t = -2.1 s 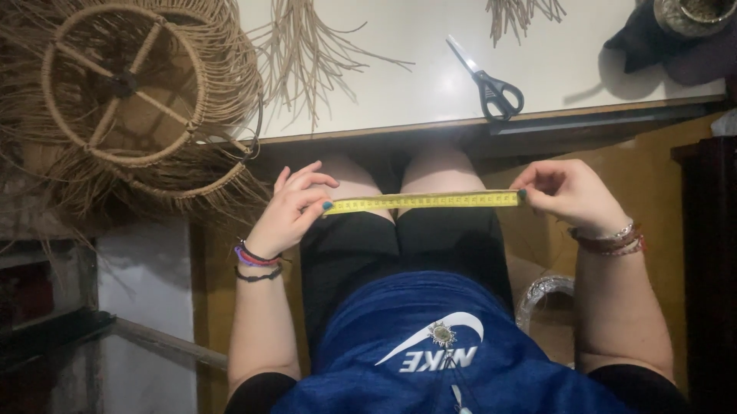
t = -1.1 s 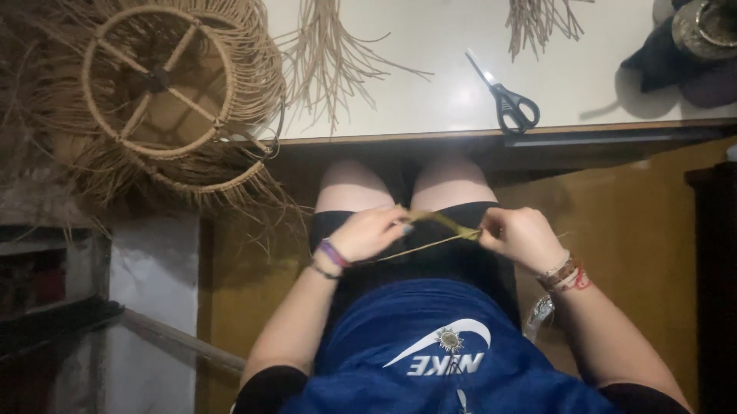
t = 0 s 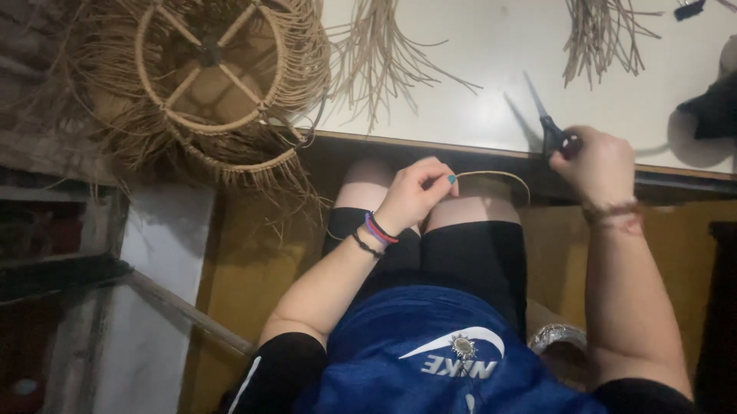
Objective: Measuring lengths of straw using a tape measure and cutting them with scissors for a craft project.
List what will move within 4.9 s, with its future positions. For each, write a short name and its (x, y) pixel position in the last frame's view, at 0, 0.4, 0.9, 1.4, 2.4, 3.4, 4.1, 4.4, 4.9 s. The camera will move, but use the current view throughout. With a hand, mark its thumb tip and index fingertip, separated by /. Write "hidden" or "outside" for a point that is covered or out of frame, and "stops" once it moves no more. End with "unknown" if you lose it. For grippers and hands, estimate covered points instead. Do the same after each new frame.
black-handled scissors: (549, 125) (486, 228) (462, 217) (464, 215) (543, 115) stops
thin bunch of straw strands: (478, 174) (466, 167) (474, 185) (479, 188) (491, 179) (449, 198) (476, 225) (472, 206) (473, 217)
left hand: (448, 183)/(452, 194) (438, 174)/(443, 195) (453, 196)/(449, 221) (451, 199)/(441, 222) (458, 176)/(471, 180) (427, 156)/(438, 148) (474, 237)/(483, 202) (399, 209)/(398, 204) (475, 228)/(480, 194)
right hand: (561, 157)/(567, 136) (491, 272)/(478, 243) (435, 251)/(449, 231) (447, 246)/(457, 228) (487, 190)/(466, 194) (493, 221)/(487, 218) (483, 236)/(477, 228) (552, 217)/(546, 210) (471, 221)/(472, 221)

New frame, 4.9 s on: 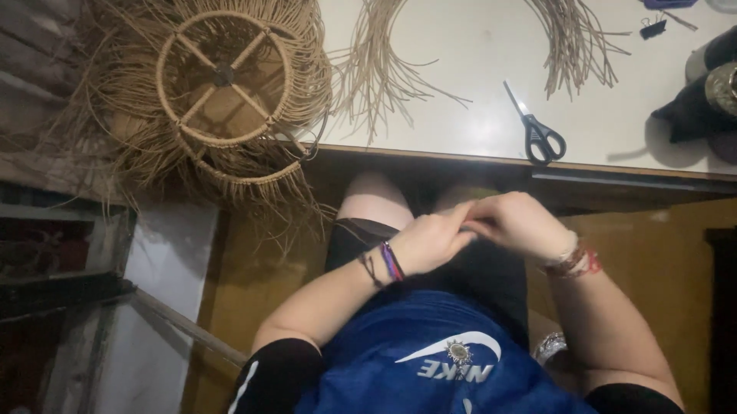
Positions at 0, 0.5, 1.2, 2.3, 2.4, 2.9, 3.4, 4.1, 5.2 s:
black-handled scissors: (532, 124) (532, 124) (529, 125) (479, 204) (504, 168) (521, 137) stops
thin bunch of straw strands: (469, 224) (479, 222) (450, 175) (454, 212) (456, 203) (472, 217) (462, 193) (425, 210) (454, 210)
left hand: (471, 235)/(474, 202) (465, 234)/(471, 231) (426, 195)/(436, 209) (437, 214)/(435, 233) (438, 212)/(436, 231) (447, 227)/(450, 248) (467, 187)/(482, 195) (340, 163)/(354, 146) (387, 209)/(389, 203)
right hand: (467, 229)/(468, 229) (500, 226)/(496, 225) (538, 151)/(548, 129) (476, 238)/(484, 207) (504, 209)/(516, 173) (495, 186)/(469, 178) (465, 208)/(456, 204) (515, 244)/(506, 240) (524, 222)/(520, 215)

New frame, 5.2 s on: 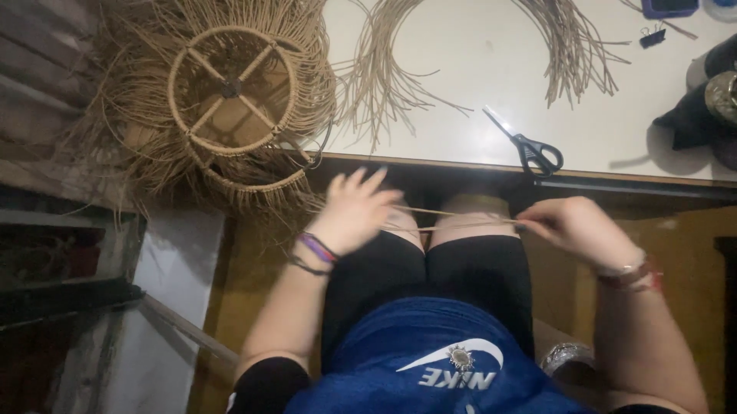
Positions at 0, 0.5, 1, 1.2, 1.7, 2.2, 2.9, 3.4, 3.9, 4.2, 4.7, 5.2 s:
black-handled scissors: (523, 143) (523, 143) (523, 143) (517, 144) (541, 151) (476, 222) (535, 136) (528, 144) stops
thin bunch of straw strands: (455, 219) (482, 235) (477, 219) (458, 187) (444, 186) (464, 217) (456, 202) (481, 190) (458, 202) (431, 210) (418, 260) (464, 220)
left hand: (389, 218)/(391, 212) (451, 239)/(446, 239) (465, 222)/(465, 225) (437, 201)/(444, 218) (424, 201)/(433, 217) (450, 224)/(449, 236) (443, 217)/(447, 234) (436, 184)/(453, 190) (459, 189)/(473, 193) (396, 143)/(405, 145) (359, 186)/(342, 163) (409, 218)/(413, 219)
right hand: (525, 231)/(521, 224) (521, 240)/(517, 237) (493, 214)/(491, 214) (552, 161)/(552, 138) (548, 187)/(551, 159) (484, 266)/(475, 243) (542, 168)/(552, 140) (485, 199)/(471, 206) (458, 213)/(450, 213) (455, 227)/(447, 243) (498, 247)/(497, 256) (525, 223)/(526, 236)

